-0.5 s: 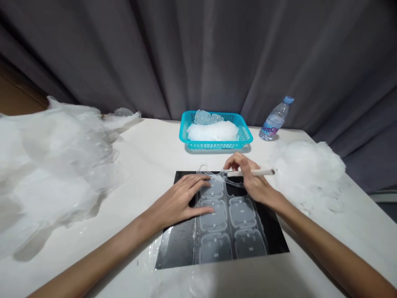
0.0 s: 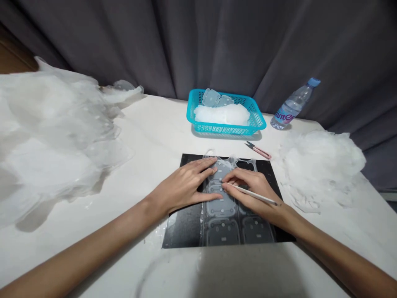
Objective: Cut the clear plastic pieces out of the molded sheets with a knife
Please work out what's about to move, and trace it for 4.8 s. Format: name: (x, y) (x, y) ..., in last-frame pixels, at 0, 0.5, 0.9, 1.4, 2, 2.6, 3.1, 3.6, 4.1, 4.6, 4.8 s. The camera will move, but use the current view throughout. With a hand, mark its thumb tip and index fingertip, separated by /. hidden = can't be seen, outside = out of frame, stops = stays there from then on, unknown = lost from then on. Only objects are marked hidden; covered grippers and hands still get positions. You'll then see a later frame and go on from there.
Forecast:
white craft knife: (251, 195) (246, 205) (257, 197) (254, 195) (255, 209) (273, 158) (275, 162) (228, 172) (228, 170) (242, 163) (238, 168)
clear molded plastic sheet: (238, 211) (238, 211) (238, 211) (238, 211) (238, 211) (241, 203) (241, 205) (241, 204) (242, 202) stops
clear plastic piece: (219, 173) (219, 173) (219, 173) (219, 173) (219, 173) (231, 154) (241, 156) (217, 183) (222, 186) (217, 181) (215, 183)
left hand: (221, 198)/(221, 172) (221, 197)/(221, 173) (222, 198)/(221, 171) (221, 197)/(218, 169) (222, 191)/(206, 169) (215, 182)/(203, 186) (221, 175)/(217, 170) (222, 179)/(208, 178) (223, 185)/(216, 194) (215, 174)/(210, 174) (217, 175)/(214, 173)
right hand: (225, 185)/(223, 187) (222, 191)/(218, 193) (231, 191)/(227, 194) (230, 192)/(224, 193) (224, 189)/(218, 184) (249, 145)/(245, 150) (239, 155)/(228, 166) (215, 174)/(215, 175) (215, 165)/(221, 170) (228, 159)/(225, 161) (225, 172)/(220, 169)

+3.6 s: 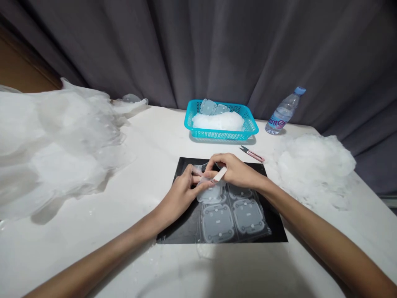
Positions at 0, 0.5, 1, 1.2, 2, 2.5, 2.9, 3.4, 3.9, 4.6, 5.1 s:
white craft knife: (220, 174) (221, 172) (233, 166) (230, 170) (229, 181) (228, 173) (221, 167) (240, 177) (239, 192) (244, 117) (276, 194)
clear molded plastic sheet: (231, 203) (232, 201) (231, 200) (231, 200) (230, 200) (231, 200) (231, 201) (232, 199) (232, 199) (232, 199) (219, 197)
clear plastic piece: (209, 184) (214, 186) (209, 182) (207, 183) (210, 185) (208, 189) (216, 191) (217, 184) (215, 182) (236, 118) hidden
left hand: (213, 180)/(202, 179) (215, 186)/(208, 194) (208, 176)/(203, 176) (209, 177)/(208, 175) (218, 185)/(217, 183) (215, 181)/(212, 186) (218, 192)/(215, 196) (213, 189)/(218, 186) (211, 186)/(218, 184) (216, 202)/(221, 176) (213, 198)/(214, 177)
right hand: (208, 175)/(208, 177) (208, 167)/(214, 172) (220, 161)/(218, 164) (217, 174)/(214, 171) (218, 174)/(209, 170) (220, 176)/(220, 181) (224, 168)/(223, 170) (225, 176)/(222, 170) (223, 183)/(224, 183) (247, 110)/(243, 115) (246, 183)/(247, 185)

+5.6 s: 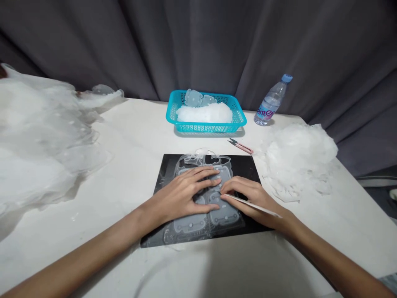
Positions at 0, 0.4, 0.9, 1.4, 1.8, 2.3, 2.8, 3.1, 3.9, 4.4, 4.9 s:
white craft knife: (253, 205) (250, 210) (260, 202) (250, 208) (253, 214) (272, 191) (229, 169) (226, 167) (228, 168) (232, 175) (226, 174)
clear plastic piece: (220, 179) (220, 179) (220, 179) (220, 179) (219, 178) (218, 174) (213, 186) (216, 188) (211, 187) (210, 185) (208, 187)
left hand: (217, 208)/(222, 181) (217, 208)/(221, 182) (215, 210)/(219, 182) (216, 208)/(220, 181) (216, 207)/(216, 160) (212, 165)/(211, 178) (216, 172)/(211, 183) (215, 176)/(208, 185) (216, 176)/(213, 179) (222, 177)/(212, 176) (224, 183)/(215, 179)
right hand: (225, 198)/(223, 200) (222, 198)/(220, 200) (232, 197)/(229, 198) (226, 200)/(220, 200) (226, 183)/(220, 184) (233, 183)/(226, 181) (218, 162)/(218, 171) (211, 172)/(214, 176) (218, 174)/(220, 177) (224, 185)/(215, 176) (228, 178)/(218, 170)

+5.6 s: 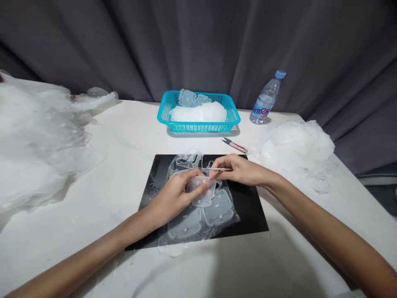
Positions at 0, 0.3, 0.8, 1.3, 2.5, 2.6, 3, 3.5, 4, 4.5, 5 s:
white craft knife: (220, 169) (207, 167) (232, 183) (237, 189) (224, 190) (223, 191) (224, 186) (227, 185) (231, 192) (235, 189) (227, 193)
clear plastic piece: (202, 191) (208, 199) (205, 189) (209, 188) (194, 183) (194, 183) (196, 181) (202, 178) (208, 180) (211, 180) (203, 185)
left hand: (213, 183)/(207, 188) (216, 191)/(211, 196) (210, 191)/(213, 187) (205, 190)/(214, 186) (200, 186)/(201, 180) (200, 185)/(201, 181) (201, 184)/(202, 179) (198, 179)/(200, 177) (205, 182)/(208, 180) (203, 183)/(205, 184) (203, 180)/(203, 182)
right hand: (211, 179)/(212, 180) (221, 166)/(213, 167) (221, 186)/(219, 183) (220, 189)/(222, 186) (207, 186)/(209, 185) (207, 185)/(209, 185) (211, 178)/(210, 177) (216, 175)/(217, 176) (216, 177)/(218, 176) (219, 177)/(224, 178) (211, 190)/(203, 172)

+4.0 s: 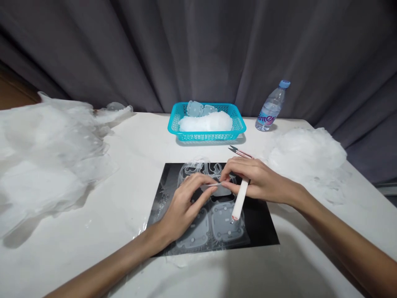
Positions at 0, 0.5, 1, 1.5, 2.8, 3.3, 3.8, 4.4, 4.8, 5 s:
white craft knife: (239, 200) (244, 197) (236, 202) (242, 195) hidden hidden (225, 201) (232, 203) (235, 209) (239, 200)
clear plastic piece: (217, 188) (219, 188) (212, 193) (210, 192) hidden hidden (206, 185) (207, 178) (207, 190) (206, 189)
left hand: (213, 190)/(217, 188) (212, 191)/(213, 192) (212, 188)/(212, 190) (207, 184)/(207, 178) unknown
right hand: (225, 185)/(226, 185) (228, 186)/(233, 187) (220, 199)/(212, 180) (222, 192)/(211, 173) unknown

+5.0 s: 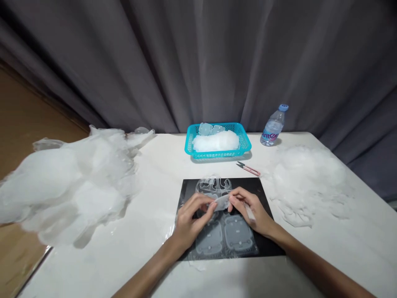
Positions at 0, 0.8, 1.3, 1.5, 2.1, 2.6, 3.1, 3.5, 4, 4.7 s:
white craft knife: (249, 213) (238, 238) (240, 234) (240, 239) (245, 232) (238, 240) (240, 245) (244, 238) (239, 237) (236, 248)
clear plastic piece: (221, 203) (214, 219) (213, 221) (215, 218) (219, 219) (217, 223) (218, 226) (222, 223) (213, 220) (214, 225)
left hand: (213, 205)/(214, 206) (215, 219)/(216, 217) (218, 219)/(212, 215) (218, 217)/(220, 216) (216, 215)/(217, 217) (218, 216)/(218, 215) (217, 220)/(220, 220) (215, 217)/(217, 220) (214, 217)/(217, 212) (217, 220)/(220, 220)
right hand: (231, 199)/(229, 204) (224, 213)/(218, 211) (226, 216)/(224, 216) (226, 218)/(223, 218) (228, 215)/(227, 212) (225, 222)/(224, 220) (229, 219)/(227, 219) (231, 216)/(230, 214) (226, 221)/(226, 224) (227, 223)/(224, 226)

